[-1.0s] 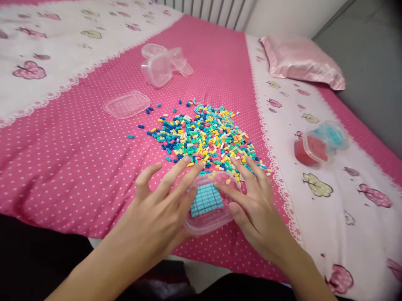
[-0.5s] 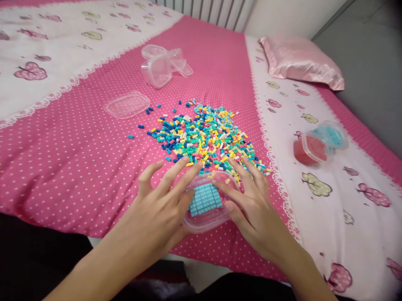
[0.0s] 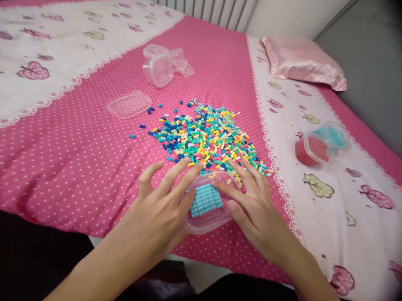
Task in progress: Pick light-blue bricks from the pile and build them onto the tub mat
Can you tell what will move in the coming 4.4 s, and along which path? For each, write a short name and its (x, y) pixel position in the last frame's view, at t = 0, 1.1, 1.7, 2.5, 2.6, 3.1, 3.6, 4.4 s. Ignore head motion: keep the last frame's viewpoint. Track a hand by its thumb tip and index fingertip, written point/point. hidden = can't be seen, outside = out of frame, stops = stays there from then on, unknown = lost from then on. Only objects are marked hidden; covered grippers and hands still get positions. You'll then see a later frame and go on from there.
clear plastic tub with light-blue brick mat: (210, 202) (205, 198) (204, 203) (204, 204) (204, 202) (205, 203) (206, 205) (204, 207)
left hand: (191, 215)/(200, 187) (194, 212)/(178, 167) (184, 217)/(183, 174) (183, 218)/(188, 179) (183, 218)/(189, 179) (184, 218)/(188, 179) (185, 221)/(192, 182) (195, 222)/(194, 184)
right hand: (225, 202)/(212, 185) (261, 169)/(257, 157) (218, 139)/(222, 129) (220, 127)/(226, 119) (220, 125)/(226, 118) (218, 124)/(222, 116) (221, 122)/(225, 115) (210, 220)/(204, 236)

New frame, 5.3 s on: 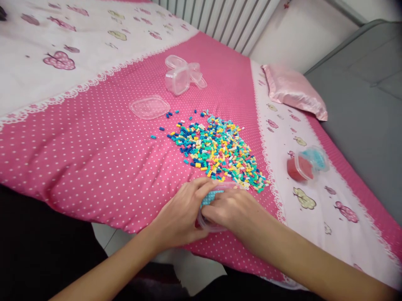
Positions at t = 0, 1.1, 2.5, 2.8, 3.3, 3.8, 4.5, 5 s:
left hand: (209, 222)/(219, 184) (209, 222)/(220, 183) (216, 226)/(206, 218) (213, 225)/(205, 218) (205, 220)/(206, 218) (206, 217)/(203, 219) (208, 214)/(205, 217) (208, 214)/(204, 219)
right hand: (214, 210)/(214, 221) (216, 210)/(217, 222) (239, 213)/(235, 213) (239, 211)/(235, 213) (239, 211)/(234, 217) (238, 211)/(232, 216) (239, 211)/(232, 216) (242, 210)/(234, 217)

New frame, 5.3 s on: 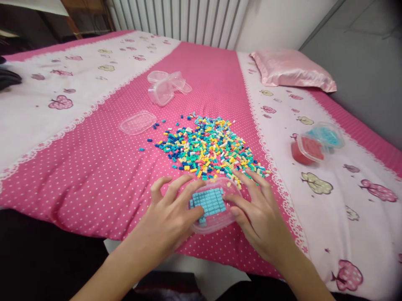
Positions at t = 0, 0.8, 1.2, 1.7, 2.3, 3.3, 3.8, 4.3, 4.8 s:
left hand: (196, 215)/(200, 216) (200, 220)/(205, 216) (205, 220)/(207, 215) (203, 214)/(207, 212) (205, 215)/(208, 211) (198, 213)/(207, 212) (201, 216)/(207, 215) (206, 224)/(210, 217) (205, 223)/(208, 217)
right hand: (230, 206)/(224, 198) (230, 205)/(226, 205) (231, 206)/(226, 205) (231, 206)/(228, 213) (229, 209)/(225, 215) (236, 204)/(226, 202) (236, 208)/(230, 215) (234, 206)/(230, 217) (231, 207)/(226, 214)

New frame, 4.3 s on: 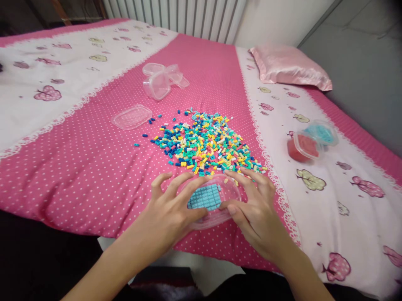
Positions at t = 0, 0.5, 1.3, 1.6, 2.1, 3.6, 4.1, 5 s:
left hand: (202, 220)/(206, 214) (201, 220)/(205, 214) (202, 220)/(204, 213) (201, 222)/(204, 213) (201, 220)/(204, 213) (200, 219)/(204, 212) (189, 204)/(191, 206) (193, 214)/(192, 214)
right hand: (230, 203)/(226, 213) (227, 203)/(222, 210) (226, 203)/(225, 211) (227, 203)/(223, 210) (225, 204)/(223, 212) (224, 207)/(219, 213) (230, 201)/(224, 205) (226, 205)/(223, 213)

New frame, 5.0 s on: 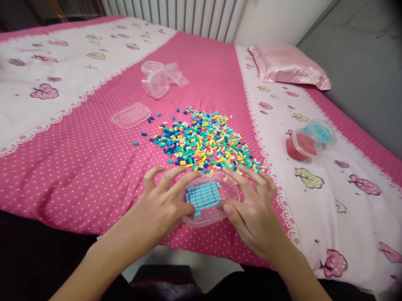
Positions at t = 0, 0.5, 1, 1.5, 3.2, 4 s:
left hand: (192, 213)/(192, 213) (191, 209)/(193, 212) (193, 210)/(193, 212) (170, 172)/(177, 165) unknown
right hand: (225, 204)/(222, 211) (221, 207)/(218, 212) (227, 207)/(219, 210) (239, 188)/(229, 176) (238, 207)/(230, 170) (232, 118)/(229, 114)

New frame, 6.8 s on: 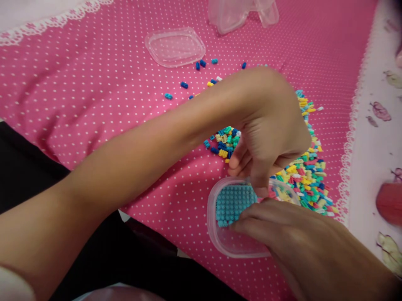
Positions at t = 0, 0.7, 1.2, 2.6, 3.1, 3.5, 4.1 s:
clear plastic tub with light-blue brick mat: (248, 217) (248, 216) (253, 214) (258, 205) stops
left hand: (245, 190)/(250, 182) (245, 184)/(245, 182) (250, 189)/(246, 187) (281, 98)/(275, 104) (281, 103)/(275, 108) (282, 105)/(276, 108) (287, 105)/(285, 108)
right hand: (262, 237)/(242, 243) (250, 241)/(237, 250) (339, 163)/(336, 154) (298, 127)/(305, 119) (307, 130)/(304, 111) (317, 123)/(310, 116) (267, 212)/(255, 228)

